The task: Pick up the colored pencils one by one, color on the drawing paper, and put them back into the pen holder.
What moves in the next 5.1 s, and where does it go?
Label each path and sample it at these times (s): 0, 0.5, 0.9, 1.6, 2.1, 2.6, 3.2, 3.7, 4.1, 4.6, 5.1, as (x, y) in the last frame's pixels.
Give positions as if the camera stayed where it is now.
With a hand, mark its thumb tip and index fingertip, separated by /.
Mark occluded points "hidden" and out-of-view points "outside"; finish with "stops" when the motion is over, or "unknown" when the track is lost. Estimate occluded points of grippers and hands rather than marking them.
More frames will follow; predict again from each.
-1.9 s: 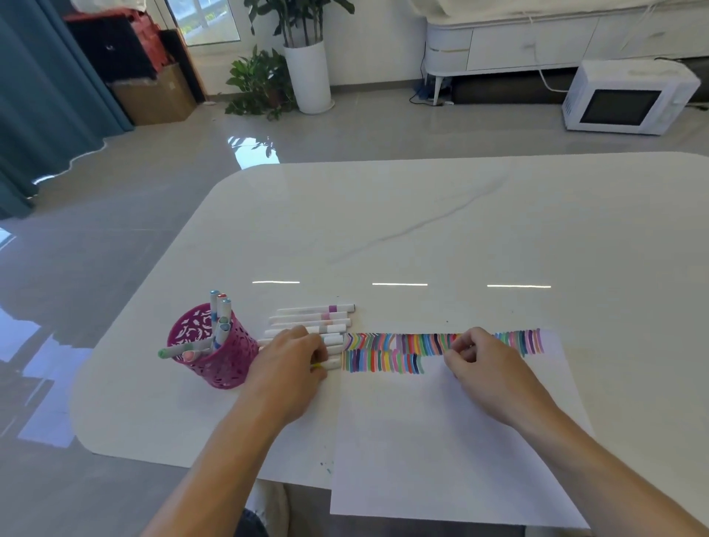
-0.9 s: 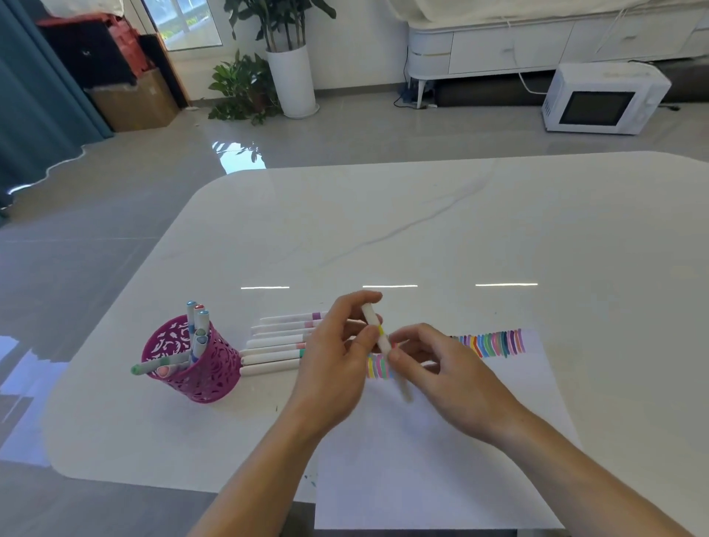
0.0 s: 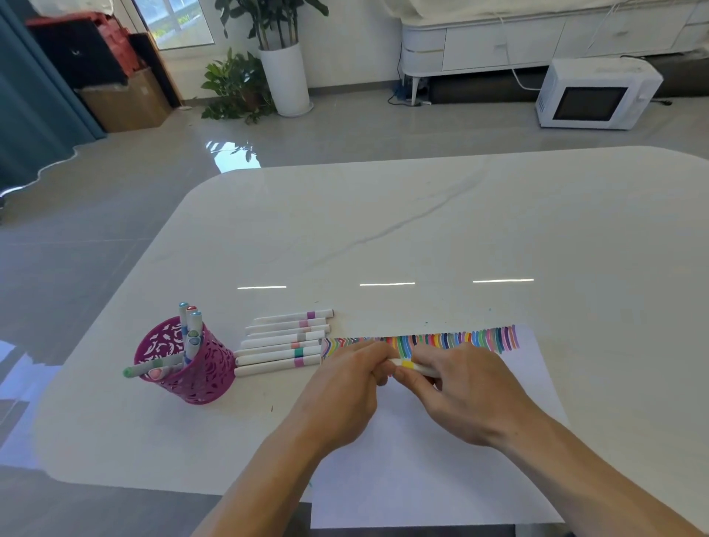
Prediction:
white marker with yellow band: (421, 369) (421, 370) (434, 343) (418, 359) (446, 358) (445, 362) (449, 364) (461, 348) (455, 315) (440, 315) (426, 328)
left hand: (379, 359)/(398, 372) (373, 354)/(392, 370) (372, 346)/(384, 347) (382, 381)/(396, 376) (388, 386)/(398, 379) (389, 385)/(397, 380) (387, 386)/(397, 379) (383, 379)/(392, 373) (375, 340)/(384, 331) (380, 341)/(390, 331) (381, 346)/(394, 340)
right hand: (394, 366)/(434, 383) (391, 363)/(436, 384) (434, 342)/(441, 372) (416, 360)/(410, 345) (421, 354)/(422, 352) (425, 361)/(429, 364) (430, 364)/(438, 374) (437, 343)/(439, 348) (436, 317)/(430, 321) (438, 307)/(436, 316) (425, 319)/(425, 329)

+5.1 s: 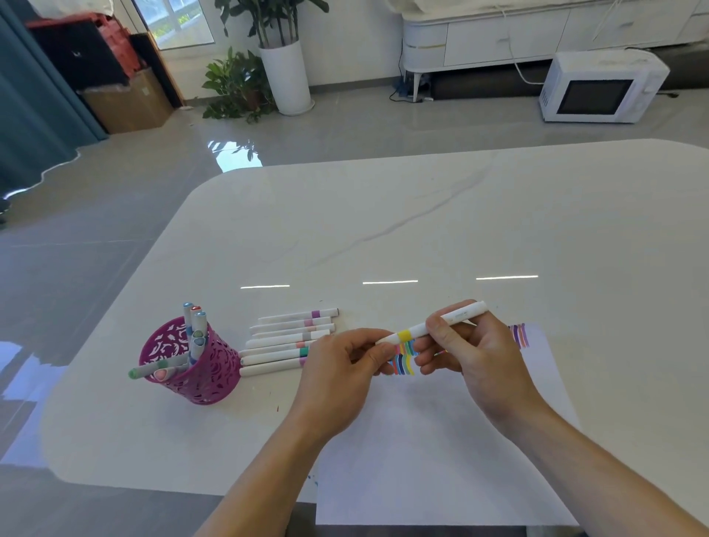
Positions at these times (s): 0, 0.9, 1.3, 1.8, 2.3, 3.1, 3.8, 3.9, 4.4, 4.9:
white marker with yellow band: (432, 326) (422, 323) (342, 325) (215, 288) (185, 299) (193, 318) (199, 332) stops
white marker with pink band: (275, 367) (275, 367) (275, 367) (275, 367) (275, 367) (275, 367) (308, 371) (309, 371) (310, 329) (397, 348)
left hand: (387, 345)/(400, 338) (380, 337)/(389, 329) (331, 298)/(334, 290) (207, 294)/(208, 270) (182, 305)/(171, 271) (258, 332)/(263, 313) (307, 363)/(313, 356) (307, 362)/(313, 355) (307, 333)/(318, 319) (377, 322)/(374, 301)
right hand: (432, 317)/(432, 327) (426, 318)/(420, 325) (436, 344)/(438, 346) (433, 359)/(434, 362) (432, 359)/(433, 362) (432, 360)/(433, 362) (436, 358)/(437, 362) (436, 358)/(437, 361) (435, 357)/(436, 359) (412, 343)/(412, 354)

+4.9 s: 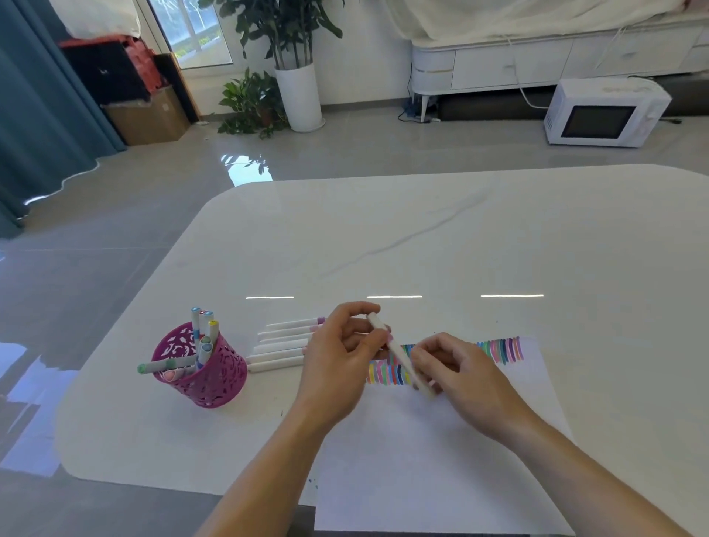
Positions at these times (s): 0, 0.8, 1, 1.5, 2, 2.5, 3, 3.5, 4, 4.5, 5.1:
white marker with pink band: (400, 354) (463, 379) (457, 380) (449, 384) (463, 365) (441, 368) (458, 366) (451, 374) (452, 375) (463, 360) (449, 328)
left hand: (381, 331)/(379, 311) (415, 370)/(431, 379) (404, 372)/(424, 380) (393, 378)/(420, 381) (383, 358)/(397, 353) (395, 381)/(405, 373) (396, 388)/(406, 382) (395, 391)/(404, 382) (395, 391)/(404, 382) (397, 386)/(405, 377) (392, 352)/(404, 342)
right hand: (415, 352)/(414, 363) (430, 382)/(459, 396) (423, 381)/(458, 399) (421, 385)/(453, 404) (437, 358)/(465, 387) (451, 358)/(426, 345) (433, 362)/(431, 358) (426, 370)/(440, 375) (423, 375)/(446, 381) (439, 359)/(448, 359) (446, 324)/(434, 333)

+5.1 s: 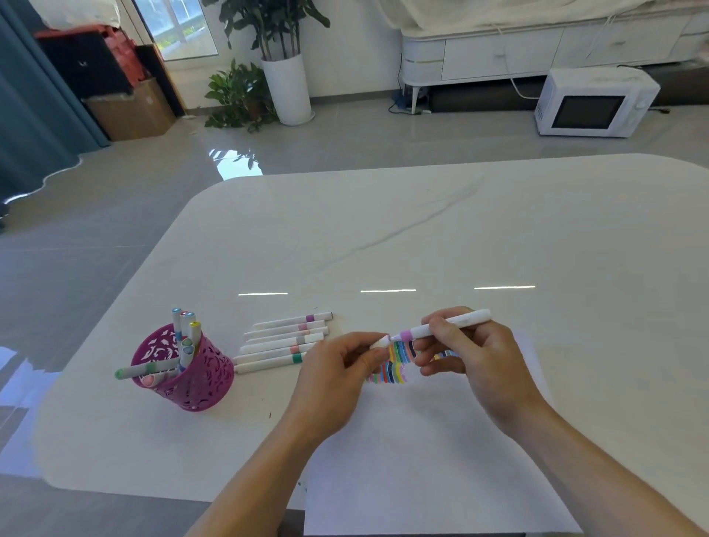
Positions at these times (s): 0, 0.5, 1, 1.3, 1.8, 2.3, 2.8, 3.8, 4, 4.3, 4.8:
white marker with pink band: (436, 327) (424, 337) (430, 335) (420, 330) (314, 316) (188, 307) (161, 316) hidden hidden hidden hidden
white marker with green band: (274, 362) (274, 362) (274, 362) (274, 362) (274, 362) (274, 362) (274, 362) (274, 362) (274, 362) (285, 376) (305, 331)
left hand: (381, 350)/(393, 340) (378, 355)/(397, 347) (380, 352)/(403, 345) (373, 338)/(381, 327) (301, 292)/(299, 279) (168, 284)/(172, 258) (153, 296)/(153, 274) (245, 325)/(250, 309) (287, 349)/(296, 333) (297, 369)/(302, 360) (309, 333)/(317, 319)
right hand: (436, 320)/(424, 330) (425, 330)/(414, 338) (422, 331)/(411, 339) (424, 327)/(406, 325) (419, 339)/(415, 346) (431, 363)/(422, 368) stops

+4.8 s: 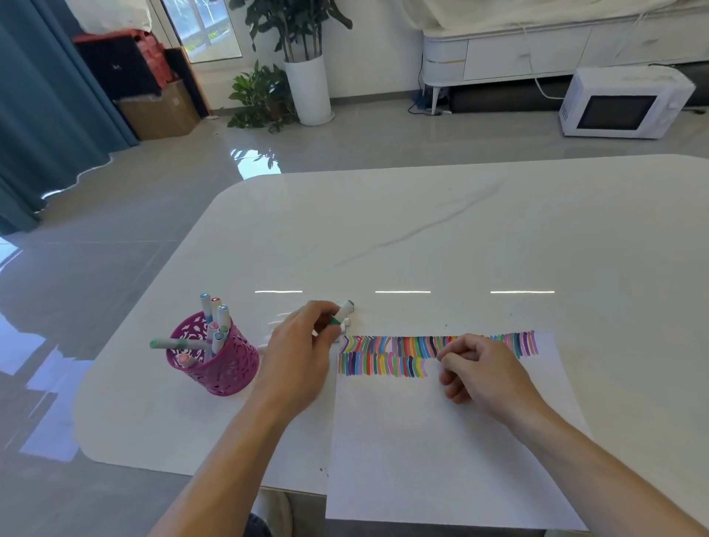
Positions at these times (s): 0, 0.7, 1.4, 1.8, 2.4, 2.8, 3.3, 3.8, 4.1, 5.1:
white marker with green band: (337, 318) (437, 338) (459, 376) (460, 373) (461, 367) (471, 349) (468, 356) (478, 365) (476, 367) (487, 358)
left hand: (333, 324)/(341, 311) (418, 336)/(418, 325) (422, 370)/(427, 382) (418, 360)/(420, 381) (410, 354)/(407, 371) (401, 350)/(410, 342) (409, 378)/(420, 368) (411, 385)/(418, 377) stops
right hand: (449, 360)/(441, 364) (425, 345)/(424, 353) (427, 380)/(460, 393) (430, 380)/(461, 392) (430, 367)/(461, 392) (457, 347)/(439, 342) (445, 356)/(444, 349) (449, 361)/(462, 366) (448, 361)/(462, 367) (458, 359)/(473, 363)

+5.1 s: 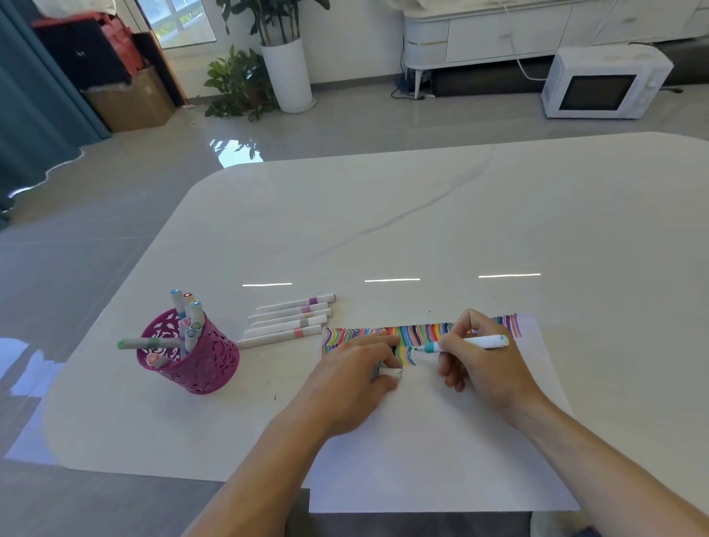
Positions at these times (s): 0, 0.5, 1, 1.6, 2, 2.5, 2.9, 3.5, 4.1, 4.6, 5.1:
white marker with green band: (463, 344) (463, 303) (447, 311) (439, 322) (429, 317) (282, 306) (175, 270) (185, 299) (196, 325) stops
white marker with salmon band: (280, 337) (280, 337) (280, 337) (280, 337) (280, 337) (280, 337) (280, 337) (280, 337) (280, 337) (280, 337) (296, 348)
left hand: (394, 375)/(399, 368) (385, 332)/(400, 326) (387, 331)/(405, 331) (394, 339)/(404, 355) (387, 330)/(397, 328) (278, 280)/(278, 262) (176, 268)/(178, 249) (195, 301)/(192, 282) (210, 313)/(212, 301) (298, 339)/(306, 322) (296, 336)/(297, 336)
right hand: (440, 345)/(456, 348) (448, 298)/(438, 307) (432, 310)/(434, 317) (425, 320)/(425, 331) (425, 317)/(414, 324) (430, 337)/(427, 342) (430, 348)/(427, 347) (421, 338)/(424, 346) (427, 338)/(424, 348) stops

